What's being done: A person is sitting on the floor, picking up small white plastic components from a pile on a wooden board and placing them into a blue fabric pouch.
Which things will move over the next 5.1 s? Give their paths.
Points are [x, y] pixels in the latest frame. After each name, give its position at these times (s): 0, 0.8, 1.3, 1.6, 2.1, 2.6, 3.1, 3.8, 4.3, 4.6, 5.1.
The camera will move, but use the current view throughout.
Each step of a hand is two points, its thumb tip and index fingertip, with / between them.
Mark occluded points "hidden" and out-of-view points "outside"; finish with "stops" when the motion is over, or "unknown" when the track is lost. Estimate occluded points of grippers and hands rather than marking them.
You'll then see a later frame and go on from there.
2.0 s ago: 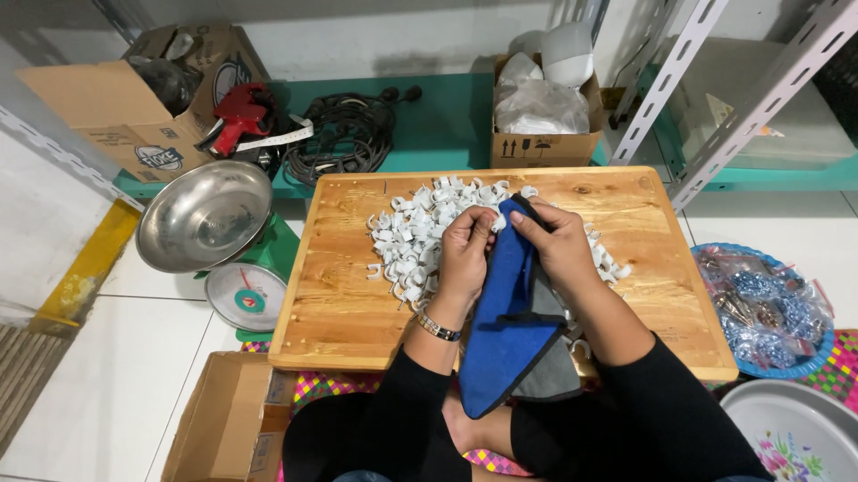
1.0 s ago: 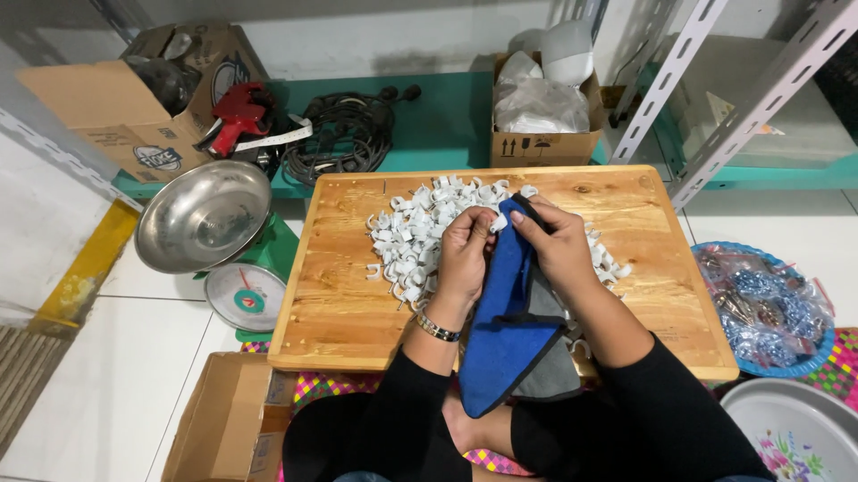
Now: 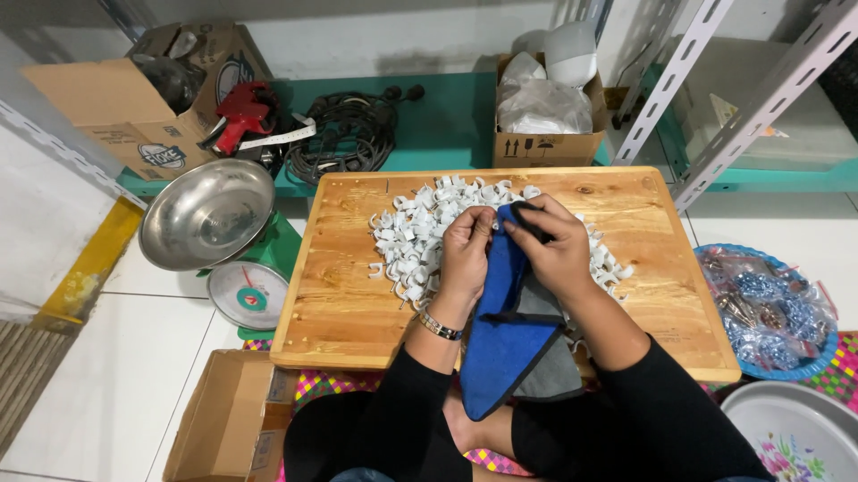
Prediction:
small white plastic clip: [495, 225] [498, 223] [500, 218] [494, 212] [505, 206] [506, 211] stops
left hand: [486, 207]/[497, 217] [488, 209]/[500, 219] [489, 209]/[497, 213] [486, 210]/[493, 212] [502, 214]/[503, 211] stops
right hand: [504, 223]/[504, 215] [505, 219]/[503, 215] [518, 213]/[516, 215] [508, 223]/[510, 218] [516, 213]/[519, 210] [512, 214]/[516, 213] stops

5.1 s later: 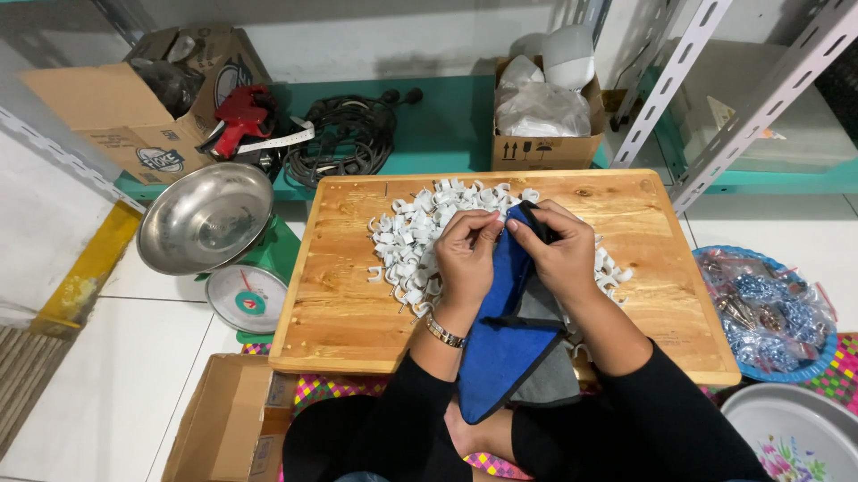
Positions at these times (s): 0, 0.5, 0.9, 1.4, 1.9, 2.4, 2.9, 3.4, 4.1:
left hand: [500, 217]/[498, 214] [498, 217]/[496, 214] [499, 218]/[497, 213] [494, 214]/[497, 208] [492, 215]/[483, 196] [509, 221]/[503, 217] [502, 217]/[505, 223] stops

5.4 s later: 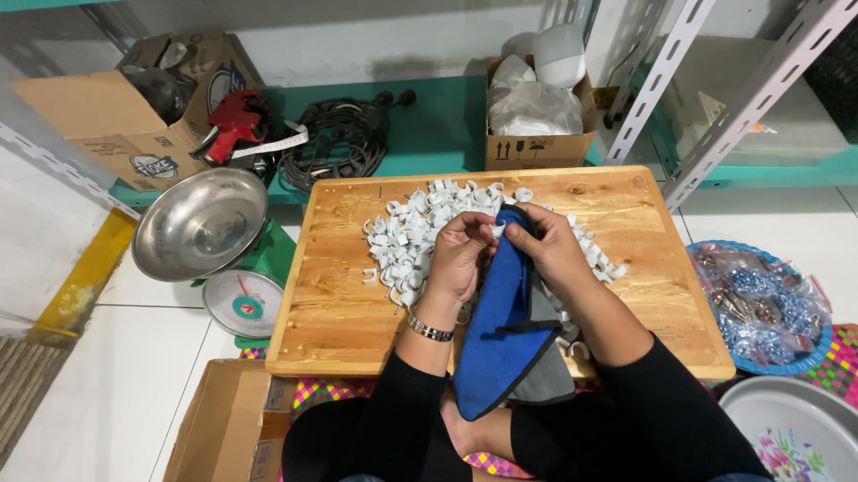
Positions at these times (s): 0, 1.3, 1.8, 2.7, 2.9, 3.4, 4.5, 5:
left hand: [489, 226]/[492, 221] [495, 225]/[475, 198] [488, 223]/[472, 205] [489, 225]/[480, 210] [487, 224]/[478, 207] stops

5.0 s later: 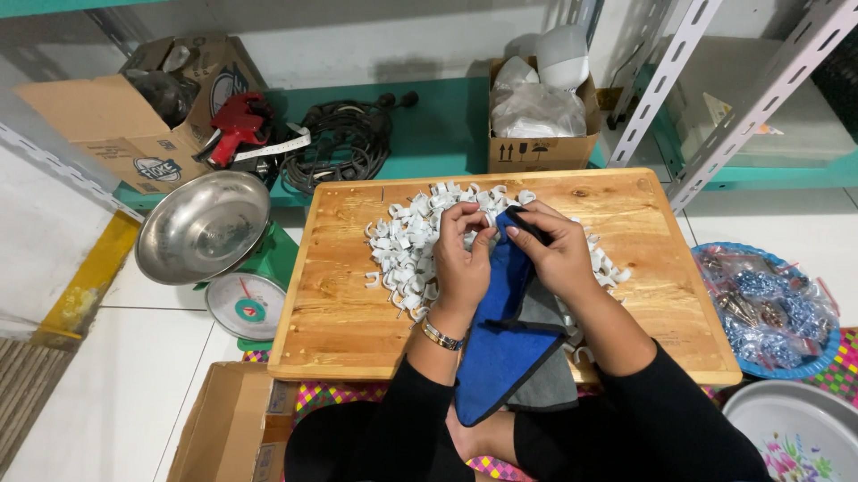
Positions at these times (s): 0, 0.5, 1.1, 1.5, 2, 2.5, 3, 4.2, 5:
small white plastic clip: [491, 221] [488, 221] [497, 226] [505, 228] [509, 230] [508, 227] [503, 226] stops
left hand: [490, 225]/[475, 207] [487, 223]/[471, 206] [494, 227]/[481, 212] [504, 230]/[493, 215] [508, 233]/[495, 220] [509, 231]/[494, 225] [508, 229]/[477, 221] [505, 226]/[499, 220] [499, 222]/[498, 218]
right hand: [505, 226]/[501, 224] [499, 231]/[499, 224] [502, 230]/[506, 227] [509, 224]/[514, 227] [510, 226]/[517, 233] [509, 224]/[517, 235] [509, 222]/[512, 229] [513, 223]/[505, 230] [499, 230]/[499, 233]

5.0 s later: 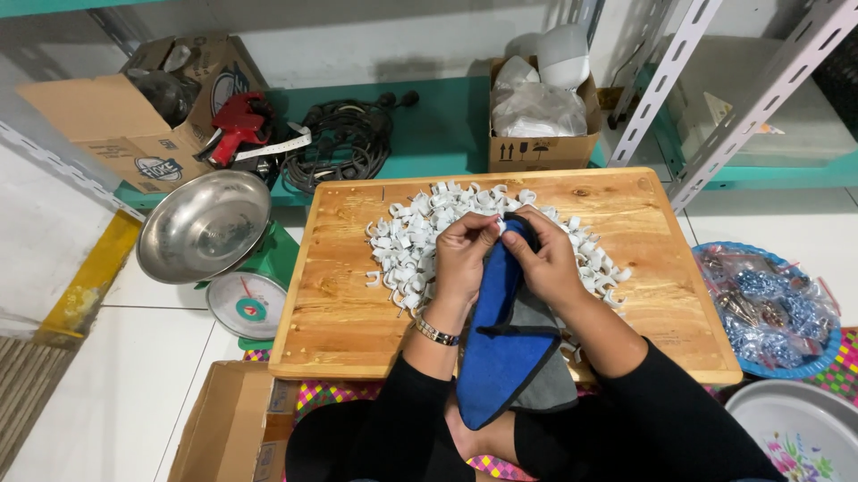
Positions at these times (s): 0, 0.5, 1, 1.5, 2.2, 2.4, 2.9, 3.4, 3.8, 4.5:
left hand: [500, 222]/[499, 218] [500, 220]/[499, 217] [498, 218]/[498, 216] [499, 222]/[495, 217] [506, 226]/[504, 213] [502, 225]/[502, 217] [502, 221]/[502, 222] [501, 221]/[501, 222] [503, 222]/[501, 222] [481, 213]/[475, 219]

